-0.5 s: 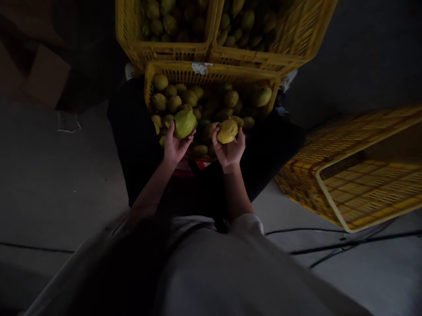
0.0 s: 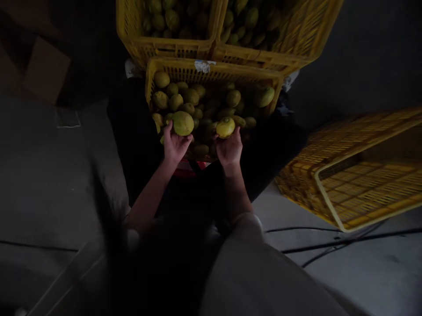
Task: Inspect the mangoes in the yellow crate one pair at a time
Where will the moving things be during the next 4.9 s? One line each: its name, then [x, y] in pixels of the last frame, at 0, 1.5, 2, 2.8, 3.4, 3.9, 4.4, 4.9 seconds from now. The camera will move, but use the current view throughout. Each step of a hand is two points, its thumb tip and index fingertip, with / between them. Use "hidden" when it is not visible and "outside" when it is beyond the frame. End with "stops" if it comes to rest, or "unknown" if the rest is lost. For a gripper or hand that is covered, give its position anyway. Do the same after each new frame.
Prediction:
right hand: [238, 122]/[228, 122] [235, 123]/[226, 123] [235, 122]/[227, 123] [240, 121]/[225, 121] [241, 123]/[232, 117] [242, 125]/[235, 117] [242, 124]/[235, 120] [241, 123]/[230, 122]

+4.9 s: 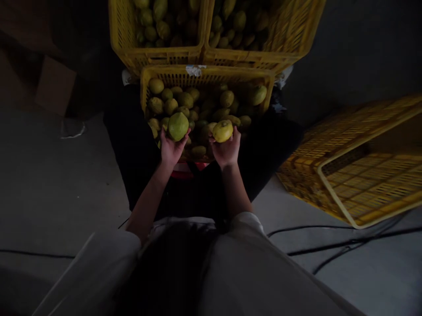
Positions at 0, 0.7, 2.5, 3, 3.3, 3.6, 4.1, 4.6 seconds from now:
left hand: [165, 127]/[173, 120] [160, 124]/[166, 119] [177, 90]/[175, 81] [171, 138]/[172, 111] [170, 137]/[173, 109] [171, 139]/[172, 110] [168, 129]/[172, 115] [162, 114]/[160, 99]
right hand: [234, 123]/[224, 122] [235, 126]/[227, 123] [225, 87]/[222, 86] [202, 126]/[202, 126] stops

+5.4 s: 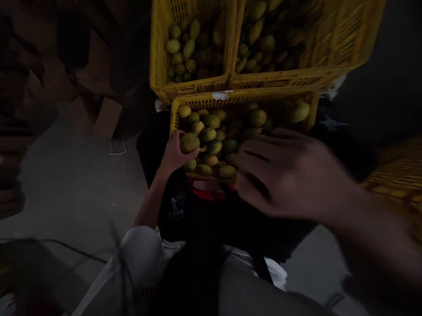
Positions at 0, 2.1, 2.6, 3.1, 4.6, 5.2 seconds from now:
large wrinkled yellow mango: [189, 142] [190, 147] [190, 147] [189, 143] [177, 136] [178, 134]
left hand: [195, 151]/[185, 136] [195, 154]/[188, 140] [195, 154]/[187, 139] [199, 148]/[188, 137] [164, 128]/[176, 128] [167, 128]/[175, 125]

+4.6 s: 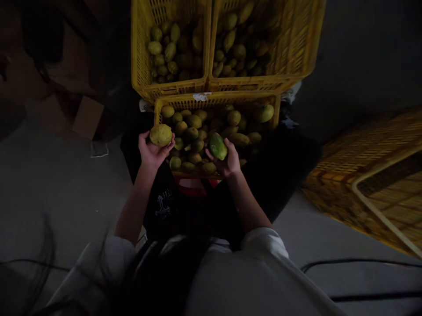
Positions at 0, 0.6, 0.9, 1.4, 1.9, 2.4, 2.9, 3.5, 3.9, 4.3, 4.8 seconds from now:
large wrinkled yellow mango: [161, 135] [162, 133] [164, 135] [165, 136] [165, 134] [164, 132] [162, 134] [164, 130] [163, 128] [161, 131] [167, 129]
elongated green mango: [218, 146] [219, 142] [219, 142] [223, 140] [222, 142] [222, 139] [220, 145] [223, 138] [224, 143] [219, 139] [222, 144]
left hand: [147, 128]/[160, 127] [150, 127]/[158, 124] [154, 126]/[161, 125] [156, 126]/[161, 125] [158, 128]/[159, 125] [155, 126]/[160, 126] [151, 127]/[158, 126] [154, 126]/[159, 124] [151, 123]/[161, 124] [148, 121]/[161, 123] [158, 125]/[164, 123]
right hand: [224, 137]/[217, 135] [228, 134]/[219, 136] [231, 133]/[222, 133] [234, 132]/[222, 134] [230, 134]/[222, 136] [234, 133]/[221, 135] [229, 134]/[219, 138] [233, 134]/[224, 137] [236, 133]/[224, 132] [227, 135]/[220, 135] [238, 134]/[223, 134]

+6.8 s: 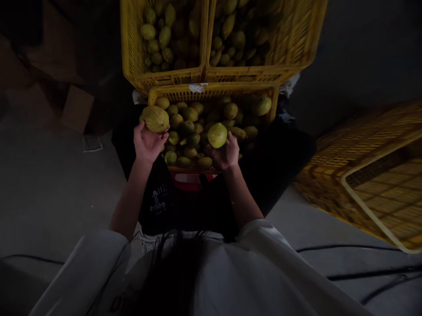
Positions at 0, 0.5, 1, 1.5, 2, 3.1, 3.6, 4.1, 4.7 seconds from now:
large wrinkled yellow mango: [155, 118] [152, 121] [159, 117] [159, 129] [161, 126] [164, 131] [162, 130] [161, 130] [158, 127]
elongated green mango: [217, 135] [220, 139] [218, 133] [221, 135] hidden [222, 140] [216, 132] [214, 135] [225, 145]
left hand: [142, 116]/[152, 114] [138, 119]/[155, 113] [145, 115]/[154, 114] [142, 118]/[159, 120] [146, 118]/[159, 117] [149, 118]/[158, 121] [150, 115]/[162, 122] [149, 121]/[159, 122] [146, 119]/[155, 121]

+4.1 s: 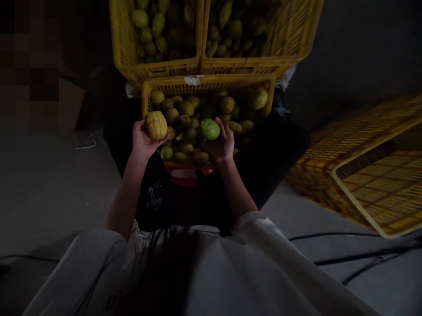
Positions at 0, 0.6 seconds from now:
elongated green mango: [210, 129] [221, 139]
right hand: [226, 122]/[214, 120] [231, 123]/[224, 124]

